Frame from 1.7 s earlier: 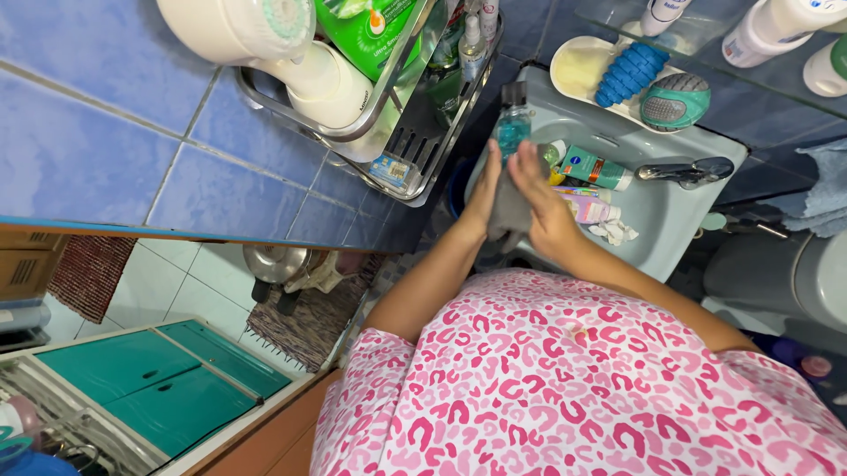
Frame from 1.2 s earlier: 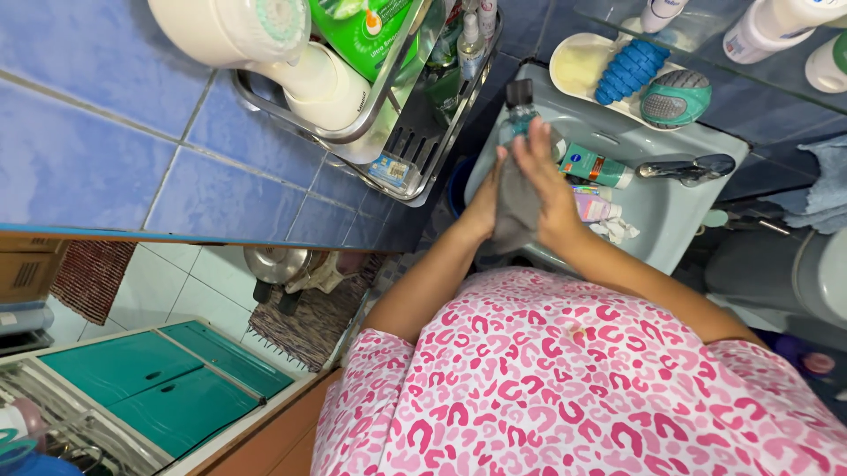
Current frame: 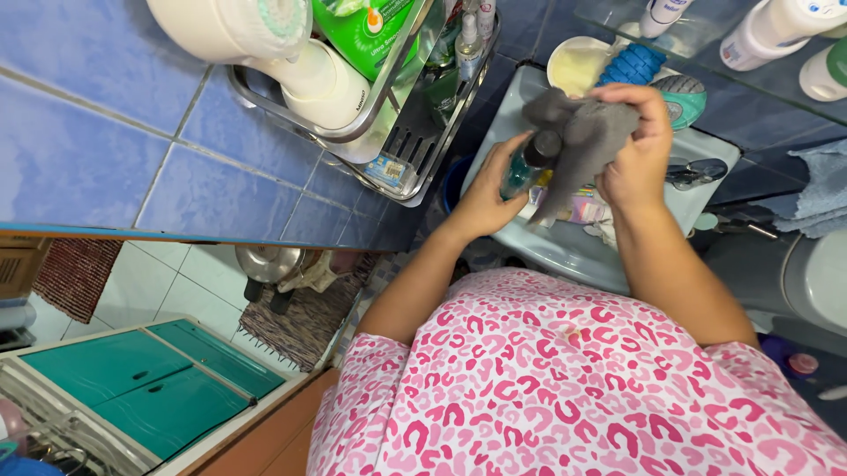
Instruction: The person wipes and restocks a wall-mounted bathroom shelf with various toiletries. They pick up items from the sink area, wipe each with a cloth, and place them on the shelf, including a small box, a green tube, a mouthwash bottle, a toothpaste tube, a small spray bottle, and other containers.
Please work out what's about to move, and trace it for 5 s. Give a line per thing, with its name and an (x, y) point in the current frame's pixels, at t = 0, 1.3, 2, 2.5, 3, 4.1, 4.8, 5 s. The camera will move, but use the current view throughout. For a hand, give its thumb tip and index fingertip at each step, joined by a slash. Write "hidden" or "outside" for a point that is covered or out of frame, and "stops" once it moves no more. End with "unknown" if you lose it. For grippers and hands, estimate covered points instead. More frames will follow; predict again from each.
gray cleaning cloth: (586, 139) (560, 181) (532, 184) (542, 184) (546, 171) (513, 228) (546, 169) (541, 146)
teal mouthwash bottle with black cap: (527, 167) (534, 183) (537, 170) (518, 177) (524, 182) (509, 162) (503, 151) (501, 137)
left hand: (522, 192)/(524, 134) (532, 208)/(537, 157) (533, 198)/(526, 144) (527, 205)/(516, 146) (528, 184)/(525, 144) (514, 163)/(492, 123) (514, 174)/(501, 124) (508, 157)/(493, 102)
right hand: (598, 123)/(596, 102) (552, 146)/(538, 129) (525, 182)/(538, 122) (535, 180)/(529, 138) (535, 169)/(553, 118) (533, 169)/(517, 180) (529, 172)/(527, 123) (528, 149)/(529, 112)

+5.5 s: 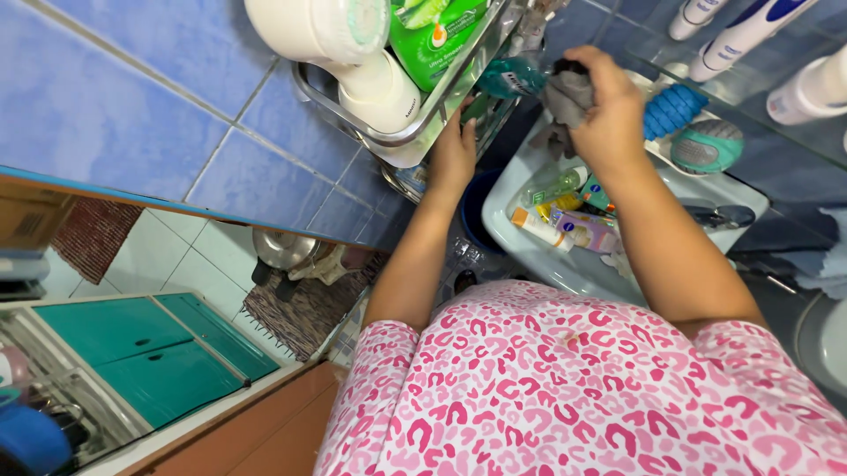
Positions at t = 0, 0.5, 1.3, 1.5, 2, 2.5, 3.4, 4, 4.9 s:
gray cleaning cloth: (566, 100) (563, 136) (558, 181) (582, 200) (626, 210) (672, 229) (566, 215) (598, 195) (603, 217)
teal mouthwash bottle with black cap: (516, 78) hidden hidden hidden (496, 101) stops
white and orange tube: (541, 229) (541, 229) (541, 229) (541, 229) (541, 229) (554, 234) (588, 181) (558, 202) (574, 187)
dark green tube: (478, 107) (463, 109) (488, 82) (501, 80) (515, 80) (507, 94) stops
left hand: (474, 121)/(470, 97) (456, 122)/(453, 100) (482, 95)/(469, 90) (493, 89)/(478, 79) (512, 103)/(492, 90) (537, 230)/(551, 216) (553, 189)/(567, 184) (547, 205)/(559, 192) (564, 196)/(569, 181)
right hand: (552, 93)/(573, 58) (476, 62)/(470, 44) (545, 171)/(556, 132) (571, 191)/(585, 161) (618, 201)/(648, 170) (669, 224)/(679, 198) (568, 243)/(568, 187) (593, 208)/(606, 170) (617, 200)/(620, 176)

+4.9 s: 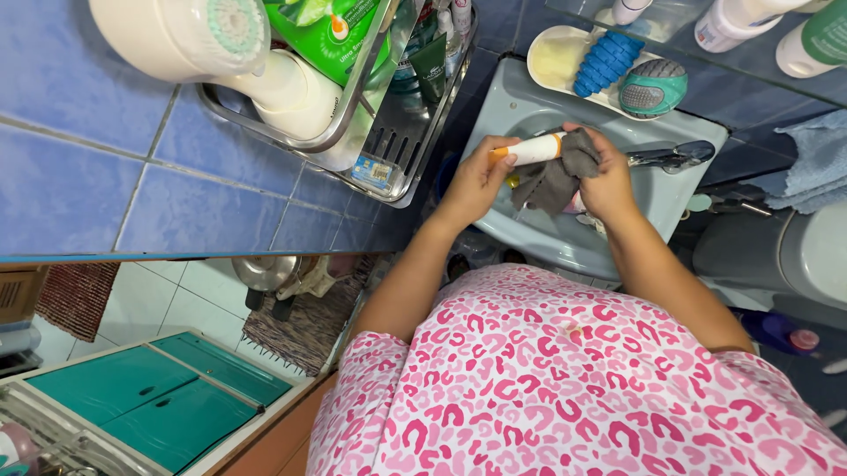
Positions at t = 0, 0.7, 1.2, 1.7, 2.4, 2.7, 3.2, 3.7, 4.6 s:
gray cleaning cloth: (559, 175) (570, 168) (567, 176) (572, 175) (521, 165) (528, 167) (563, 141) (550, 155) (536, 177)
white and orange tube: (529, 151) (527, 151) (538, 161) (541, 155) (509, 149) (524, 160) (541, 167) (533, 167) (426, 90)
left hand: (513, 161)/(516, 145) (507, 161)/(511, 146) (521, 170)/(525, 152) (519, 167)/(523, 150) (494, 139)/(501, 124) (507, 144)/(512, 137) (532, 160)/(532, 143) (529, 165)/(522, 145) (415, 91)/(411, 83)
right hand: (569, 154)/(568, 130) (570, 153)/(569, 126) (568, 162)/(568, 147) (587, 140)/(579, 133) (524, 200)/(505, 148) (520, 179)/(546, 99) (553, 136)/(546, 131) (547, 144)/(537, 116) (532, 175)/(531, 152)

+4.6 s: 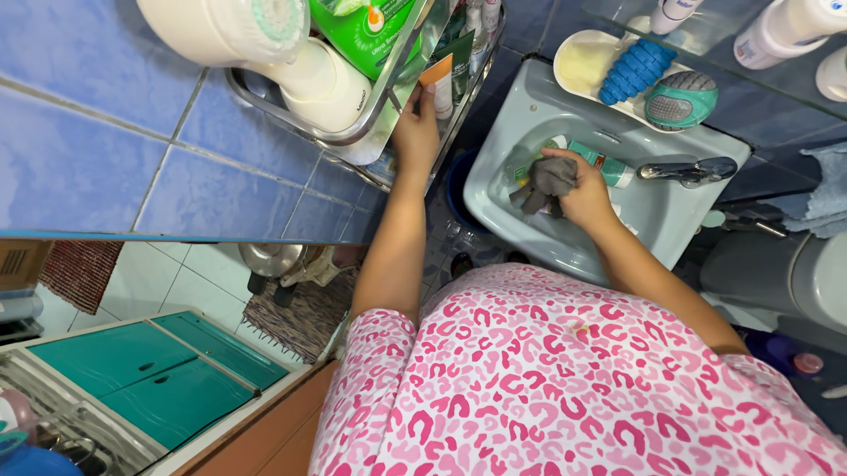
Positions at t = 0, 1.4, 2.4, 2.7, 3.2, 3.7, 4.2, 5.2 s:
gray cleaning cloth: (548, 181) (622, 220) (664, 197) (563, 217) (551, 159) (544, 163) (542, 164) (562, 195)
teal Nivea tube: (600, 164) (623, 138) (644, 138) (597, 163) (529, 161) (529, 205) (533, 210) (537, 198)
left hand: (431, 87)/(427, 78) (573, 164)/(585, 149) (567, 175)/(587, 163) (554, 179)/(560, 143) (500, 154)/(522, 144) (508, 165)/(523, 154) stops
right hand: (544, 179)/(544, 155) (637, 234)/(641, 208) (664, 202)/(647, 202) (584, 196)/(582, 165) (536, 223)/(520, 174) (554, 202)/(530, 145) (555, 197)/(543, 131) (558, 177)/(540, 151)

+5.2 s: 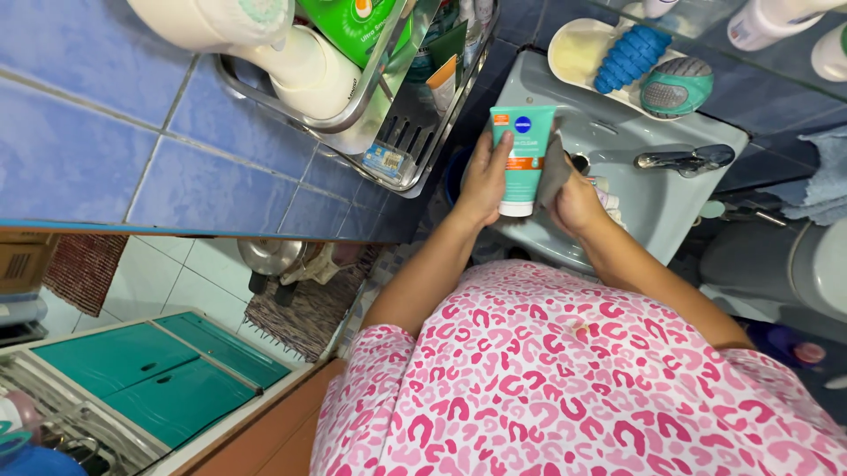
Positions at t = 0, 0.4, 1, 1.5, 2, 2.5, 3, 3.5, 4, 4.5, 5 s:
gray cleaning cloth: (553, 172) (545, 149) (534, 158) (546, 161) (509, 186) (502, 185) (500, 174) (505, 172) (521, 174) (522, 157) (525, 172)
teal Nivea tube: (520, 159) (529, 160) (505, 180) (493, 162) (482, 155) (473, 152) (476, 149) (487, 167) (506, 160) (515, 166) (500, 165)
left hand: (506, 139)/(515, 131) (523, 146)/(527, 124) (496, 143)/(515, 133) (481, 133)/(509, 135) (495, 146)/(516, 148) (489, 144)/(505, 148) (487, 142)/(504, 145) (477, 144)/(502, 144) (486, 141)/(504, 134) (502, 147)/(518, 128) (495, 161)/(488, 135)
right hand: (549, 153)/(532, 129) (545, 169)/(549, 119) (535, 188)/(515, 131) (552, 152)/(535, 134) (519, 202)/(498, 173) (510, 200)/(490, 173) (514, 193)/(493, 162) (519, 195)/(503, 161) (534, 164)/(520, 120) (528, 161)/(526, 115) (532, 159)/(525, 140)

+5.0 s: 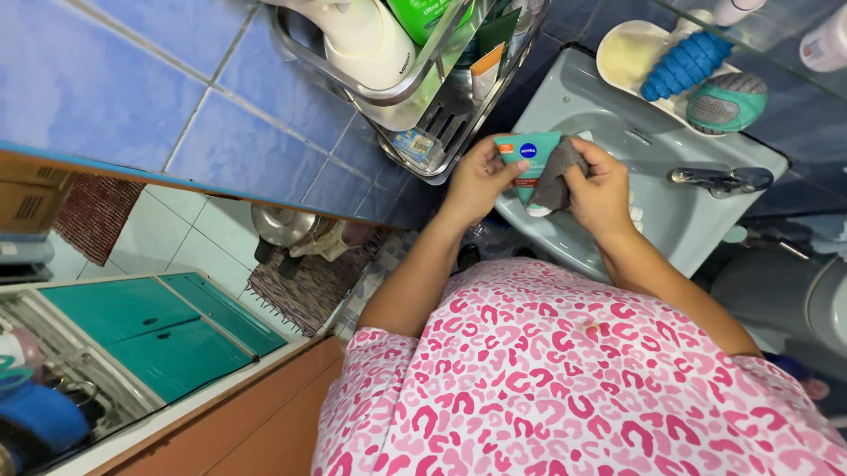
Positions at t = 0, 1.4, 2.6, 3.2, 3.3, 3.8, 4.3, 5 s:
gray cleaning cloth: (557, 175) (623, 151) (669, 218) (583, 165) (583, 164) (569, 160) (569, 200) (590, 190)
teal Nivea tube: (527, 165) (462, 54) (457, 68) stops
pink Nivea tube: (628, 207) (628, 207) (614, 185) (592, 160) (582, 160) (544, 160) (558, 153) (571, 128)
left hand: (528, 161)/(523, 133) (460, 62)/(453, 53) (594, 179)/(592, 171) (557, 166)/(569, 159) (552, 168)/(563, 157) (532, 158)/(541, 137) (532, 134)/(546, 122) (589, 167)/(566, 123)
right hand: (566, 162)/(561, 142) (658, 146)/(648, 120) (695, 206)/(698, 187) (581, 187)/(577, 142) (587, 175)/(587, 126) (557, 190)/(561, 146) (601, 168)/(591, 154) (621, 163)/(602, 159)

